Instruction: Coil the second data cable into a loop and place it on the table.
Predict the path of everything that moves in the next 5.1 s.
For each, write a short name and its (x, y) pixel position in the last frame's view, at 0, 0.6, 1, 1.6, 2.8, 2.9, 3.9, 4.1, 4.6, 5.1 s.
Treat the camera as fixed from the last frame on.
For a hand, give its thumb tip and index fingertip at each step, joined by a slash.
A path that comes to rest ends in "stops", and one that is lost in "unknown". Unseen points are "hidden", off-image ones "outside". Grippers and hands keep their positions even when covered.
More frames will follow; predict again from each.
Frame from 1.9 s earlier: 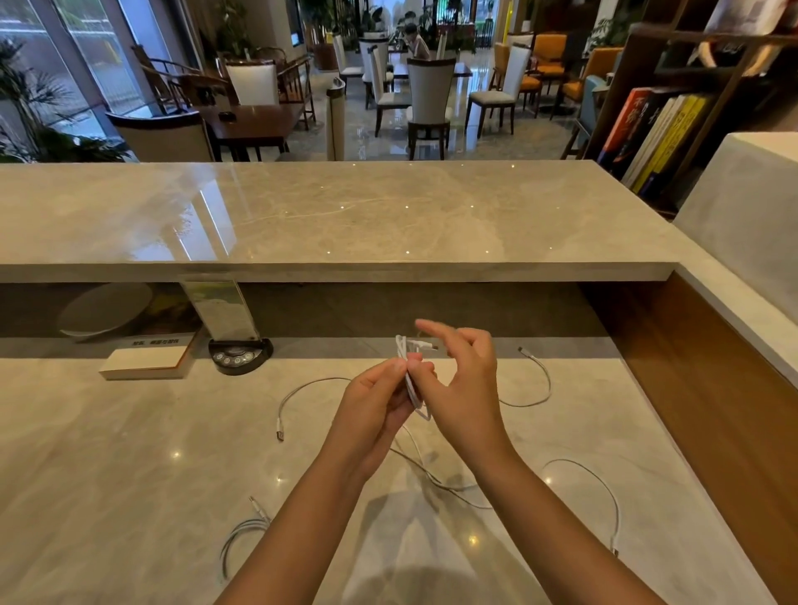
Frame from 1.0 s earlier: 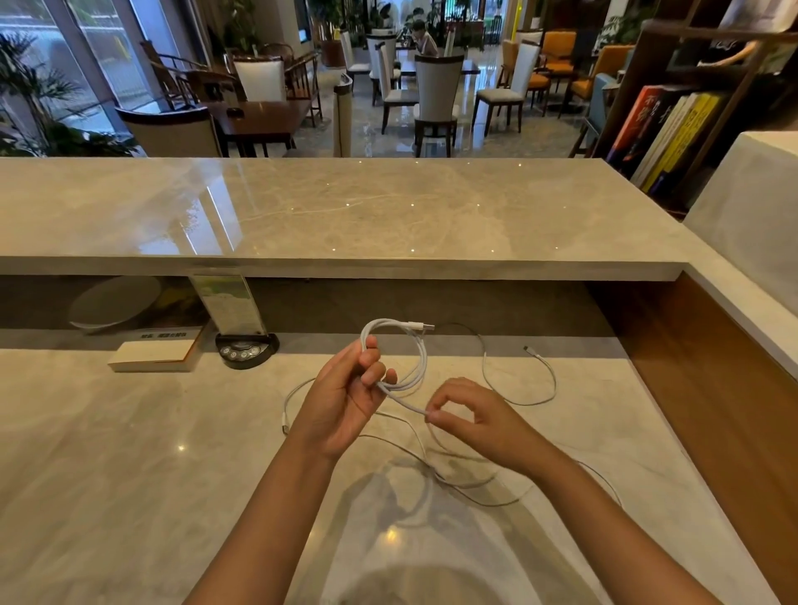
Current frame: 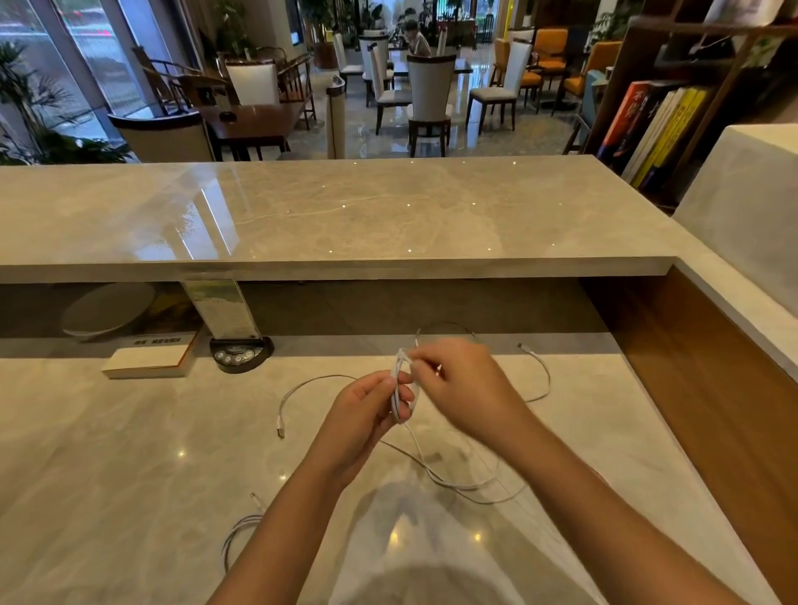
white data cable: (400, 385) (390, 364) (394, 371) (421, 386) (436, 409) (439, 413) (474, 427) (475, 429) (461, 435) (431, 431)
left hand: (394, 377)/(419, 381) (386, 373)/(408, 367) (368, 372)/(380, 370) (391, 388)/(404, 392) (402, 399)/(414, 408) (408, 399)/(418, 412) (426, 410)/(435, 422) (431, 414)/(440, 431) (427, 406)/(447, 415) (400, 428)/(417, 403)
right hand: (415, 355)/(408, 370) (411, 423)/(395, 378) (445, 430)/(443, 438) (455, 441)/(445, 427) (500, 388)/(487, 375) (494, 397)/(478, 389) (434, 401)/(429, 387) (431, 395)/(422, 390) (446, 407)/(445, 414) (451, 417)/(435, 415)

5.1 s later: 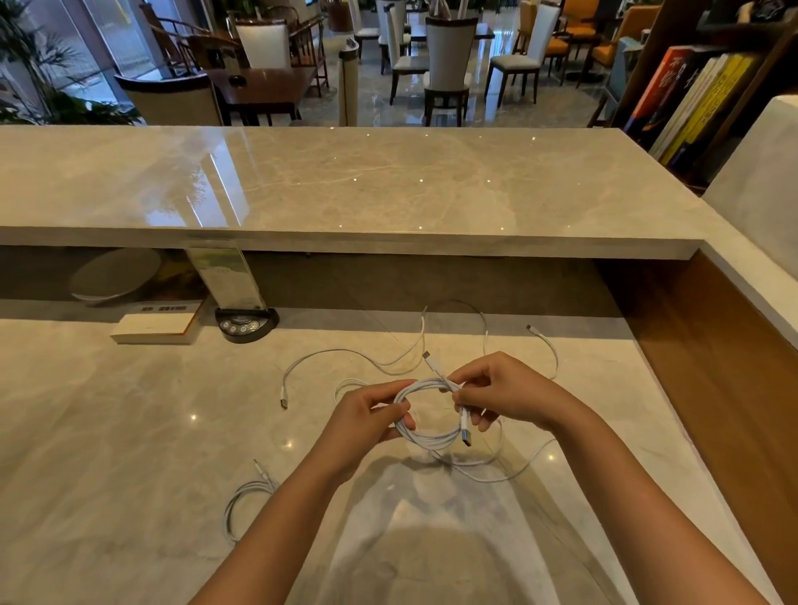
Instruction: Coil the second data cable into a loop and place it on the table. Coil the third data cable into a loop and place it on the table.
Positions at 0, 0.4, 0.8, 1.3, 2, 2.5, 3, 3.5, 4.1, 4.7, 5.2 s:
white data cable: (430, 414) (262, 442) (119, 513) (109, 537) (209, 506) (293, 479) stops
white data cable: (461, 470) (461, 470) (461, 470) (461, 470) (461, 470) (468, 470) (462, 373) (466, 321) (414, 411) (453, 389) (452, 384)
left hand: (402, 405)/(420, 381) (349, 482)/(351, 453) (242, 523)/(248, 513) (235, 565)/(248, 515) (328, 469)/(333, 454) (440, 477)/(435, 478) (444, 374)/(445, 374) (402, 352)/(411, 360) (411, 319)/(426, 319) (440, 337)/(456, 356) (441, 333)/(454, 331)
right hand: (454, 397)/(438, 394) (371, 424)/(363, 430) (279, 479)/(275, 471) (279, 499)/(283, 490) (370, 466)/(367, 445) (497, 494)/(492, 483) (491, 372)/(485, 364) (546, 297)/(554, 290) (458, 377)/(440, 375) (455, 336)/(450, 333) (471, 333)/(469, 309)

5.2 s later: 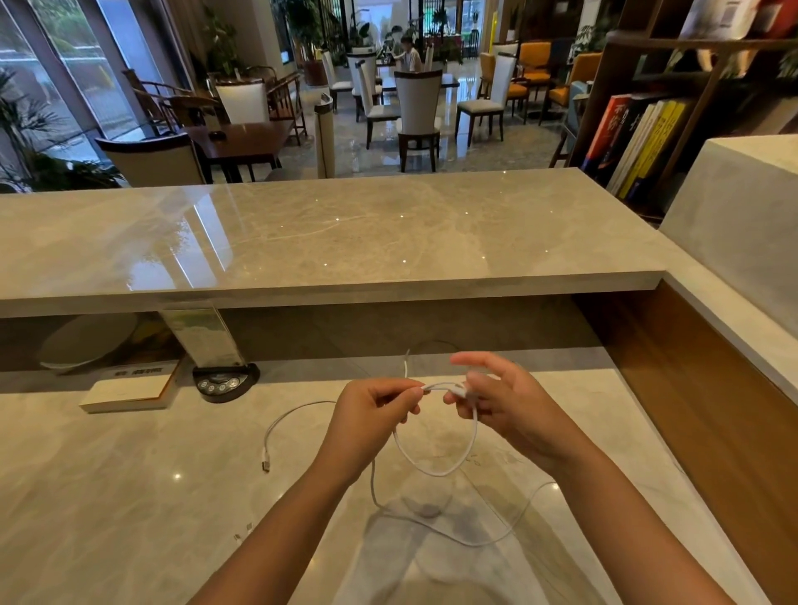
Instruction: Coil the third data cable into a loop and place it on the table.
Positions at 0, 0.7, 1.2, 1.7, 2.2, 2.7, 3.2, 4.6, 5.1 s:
white data cable: (434, 439) (448, 419) (441, 385) (388, 380) (399, 395) (392, 397) (393, 400) (394, 422) (388, 409)
left hand: (419, 386)/(431, 383) (420, 385)/(437, 409) (409, 374)/(428, 377) (366, 359)/(384, 349) (375, 374)/(394, 377) (368, 382)/(383, 382) (373, 390)/(393, 392) (378, 399)/(387, 409) (384, 396)/(404, 389)
right hand: (448, 386)/(444, 361) (470, 374)/(464, 370) (457, 374)/(437, 363) (458, 471)/(453, 485) (476, 422)/(499, 436) (460, 379)/(446, 389) (426, 376)/(410, 366) (452, 383)/(471, 395) (390, 400)/(384, 397)

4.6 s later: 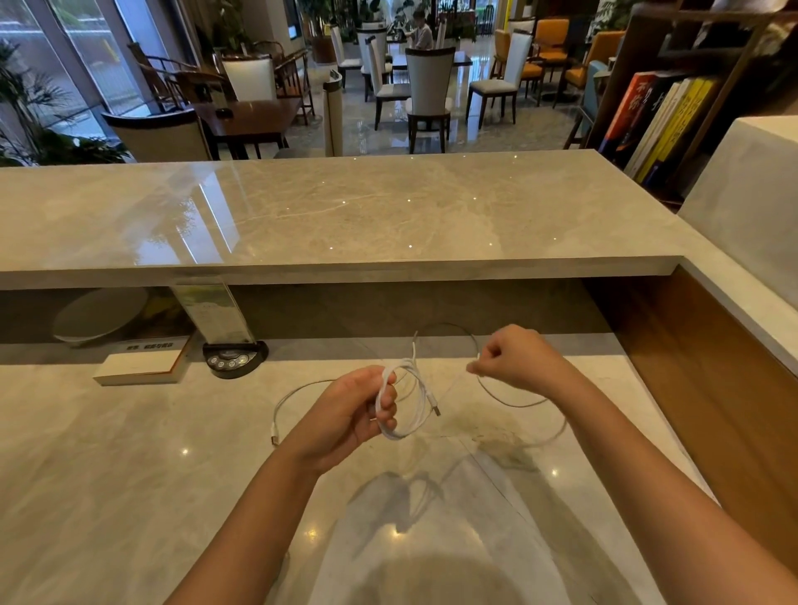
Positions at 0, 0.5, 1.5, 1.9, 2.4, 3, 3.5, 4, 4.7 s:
white data cable: (404, 399) (398, 386) (432, 392) (440, 366) (441, 368) (412, 360) (419, 378) (422, 394) (442, 413)
left hand: (389, 376)/(398, 386) (394, 374)/(414, 367) (403, 376)/(428, 380) (408, 353)/(423, 363) (410, 346)/(423, 361) (379, 353)/(393, 357) (385, 364)/(395, 371) (394, 380)/(402, 387) (411, 389)/(419, 399)
right hand: (462, 363)/(481, 375) (401, 377)/(395, 374) (443, 368)/(428, 369) (449, 339)/(444, 351) (459, 330)/(438, 337) (466, 422)/(454, 418) (476, 411)/(452, 403) (426, 413)/(431, 395) (531, 383)/(530, 367)

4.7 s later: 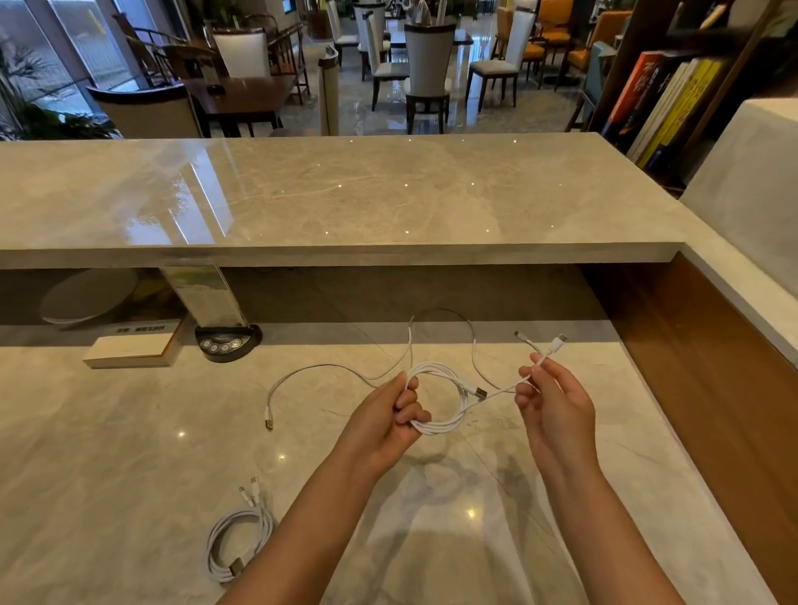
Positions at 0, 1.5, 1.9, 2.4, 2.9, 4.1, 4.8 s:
white data cable: (438, 398) (433, 409) (441, 416) (438, 417) (407, 437) (217, 532) (218, 546)
left hand: (406, 374)/(415, 384) (419, 367)/(428, 385) (421, 379)/(433, 393) (429, 387)/(432, 398) (399, 393)/(407, 412) (211, 568)/(219, 541) outside/(230, 543)
right hand: (527, 368)/(527, 353) (426, 358)/(433, 357) (433, 389)/(436, 378) (446, 392)/(451, 402) (417, 418)/(417, 418) (248, 499)/(257, 503) (247, 523)/(253, 497)

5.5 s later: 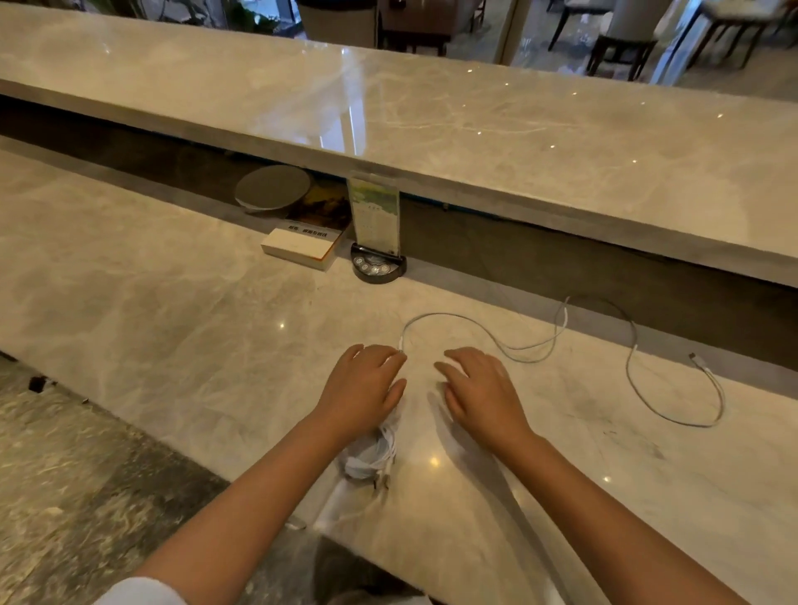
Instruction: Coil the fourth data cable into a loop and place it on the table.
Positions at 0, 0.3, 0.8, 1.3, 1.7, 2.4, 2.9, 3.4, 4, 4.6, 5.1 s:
white data cable: (575, 301) (575, 301) (569, 340) (573, 350) (570, 358) (613, 345) (598, 448) (594, 411) (591, 408) (607, 406) (599, 406)
left hand: (406, 375)/(406, 349) (423, 363)/(416, 344) (453, 341)/(466, 340) (588, 397)/(616, 412) (605, 367)/(622, 355) (592, 358)/(621, 358) (634, 438)/(656, 457) (607, 385)/(624, 405) (610, 379)/(628, 384) (625, 388)/(649, 398) (636, 383)/(647, 397)
right hand: (450, 384)/(444, 360) (502, 368)/(500, 336) (538, 409)/(527, 395) (588, 371)/(575, 378) (638, 370)/(630, 377) (759, 402)/(741, 406) (640, 407)/(640, 432) (648, 397)/(712, 324) (660, 401)/(637, 402) (678, 398)/(693, 394) (706, 406)/(723, 411)

